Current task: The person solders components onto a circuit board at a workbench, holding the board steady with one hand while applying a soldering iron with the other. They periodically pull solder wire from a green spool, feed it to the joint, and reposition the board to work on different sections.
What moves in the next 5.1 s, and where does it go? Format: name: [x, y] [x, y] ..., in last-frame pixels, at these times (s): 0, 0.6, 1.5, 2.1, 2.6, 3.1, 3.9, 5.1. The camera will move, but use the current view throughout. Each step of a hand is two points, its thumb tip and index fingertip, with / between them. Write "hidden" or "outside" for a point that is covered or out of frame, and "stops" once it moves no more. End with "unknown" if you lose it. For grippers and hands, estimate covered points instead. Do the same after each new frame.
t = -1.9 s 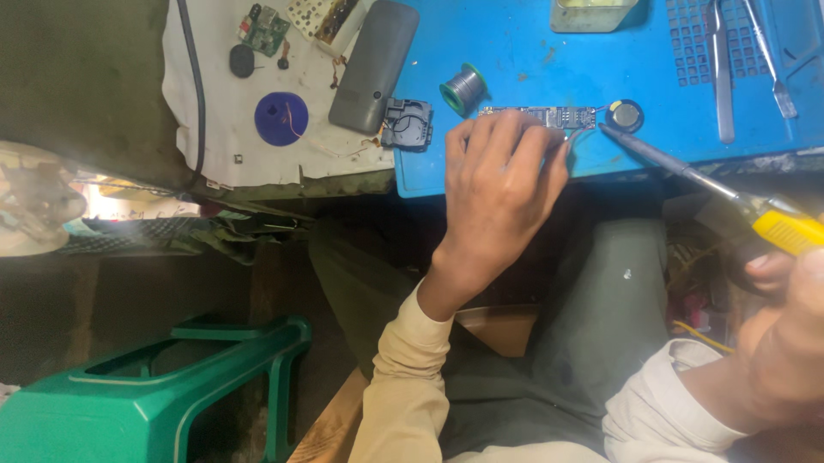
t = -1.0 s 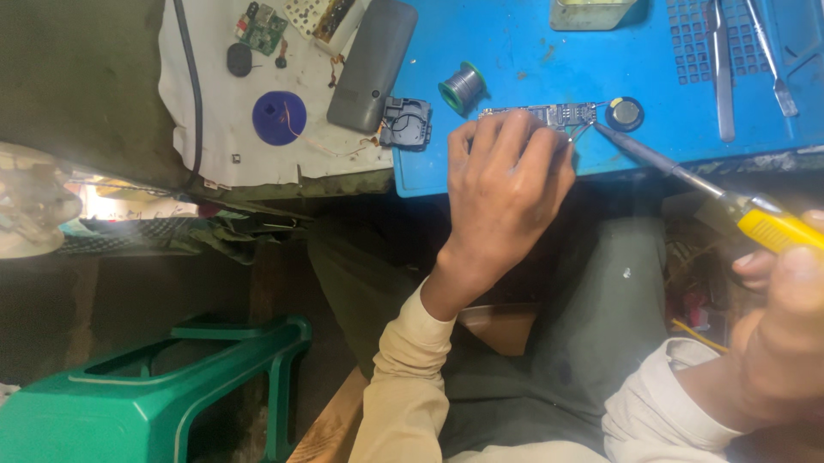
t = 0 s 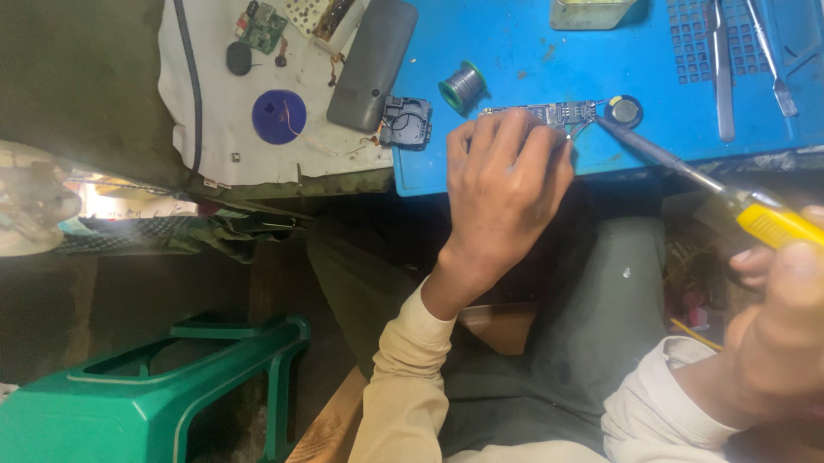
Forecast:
yellow soldering iron: [757, 220] [745, 217] [754, 217] [768, 213] [784, 204] [795, 193] [814, 191] [780, 208]
right hand: [800, 269]/[801, 233] [787, 268]/[796, 234] [792, 270]/[793, 237] [802, 267]/[795, 246] [813, 248]/[788, 255] [790, 253]/[774, 268] outside/[794, 270] [811, 251]/[779, 263]

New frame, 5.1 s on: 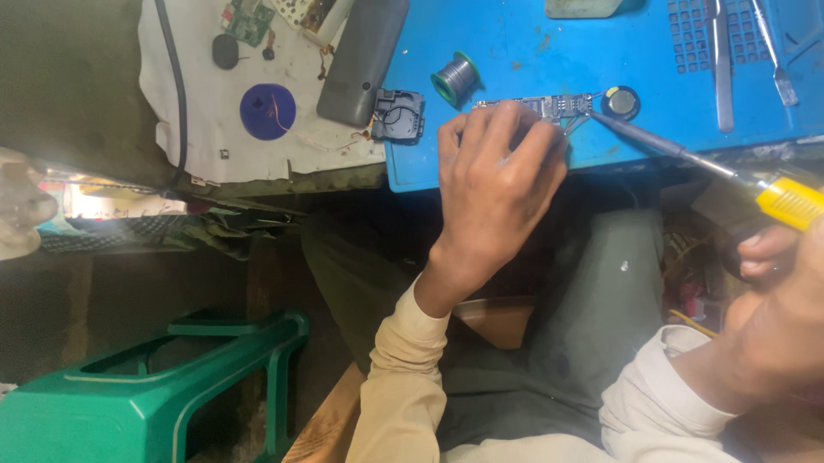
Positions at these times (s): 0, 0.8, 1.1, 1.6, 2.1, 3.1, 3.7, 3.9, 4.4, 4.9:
yellow soldering iron: [778, 199] [772, 202] [778, 205] [771, 203] [729, 226] [736, 221] [746, 217] [743, 217] [744, 216] [760, 213]
right hand: [809, 242]/[776, 254] [806, 251]/[773, 258] [809, 245]/[780, 254] [806, 253]/[776, 249] [765, 266]/[781, 235] [769, 268]/[786, 232] [781, 270]/[795, 230] [778, 270]/[796, 228] [776, 269]/[794, 228] [798, 266]/[810, 225]

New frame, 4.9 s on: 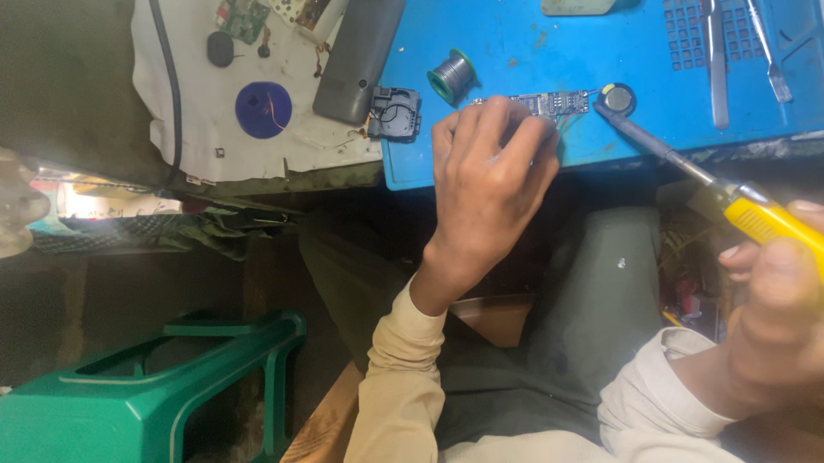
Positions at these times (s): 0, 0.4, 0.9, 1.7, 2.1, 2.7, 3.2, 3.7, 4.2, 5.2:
yellow soldering iron: [745, 213] [767, 211] [788, 180] [724, 198] [775, 172] outside [811, 233] [762, 197] [781, 199] [760, 214]
thin red and black lead wire: [564, 122] [572, 117] [664, 219] [621, 222] [654, 202] [570, 179] [560, 129] [577, 127] [581, 131] [580, 132]
left hand: [549, 143]/[544, 135] [554, 140]/[559, 123] [618, 240]/[634, 233] [611, 240]/[611, 233] [629, 232]/[627, 218] [562, 206]/[556, 188] [549, 156]/[562, 132] [564, 157]/[571, 128] [562, 161]/[566, 129] [563, 162]/[569, 135]
right hand: [780, 265]/[793, 225] [800, 266]/[780, 253] [704, 246]/[719, 212] [623, 255]/[705, 250] [661, 217]/[739, 197] outside outside/[799, 214] [782, 240]/[820, 213] outside [804, 256]/[818, 220]

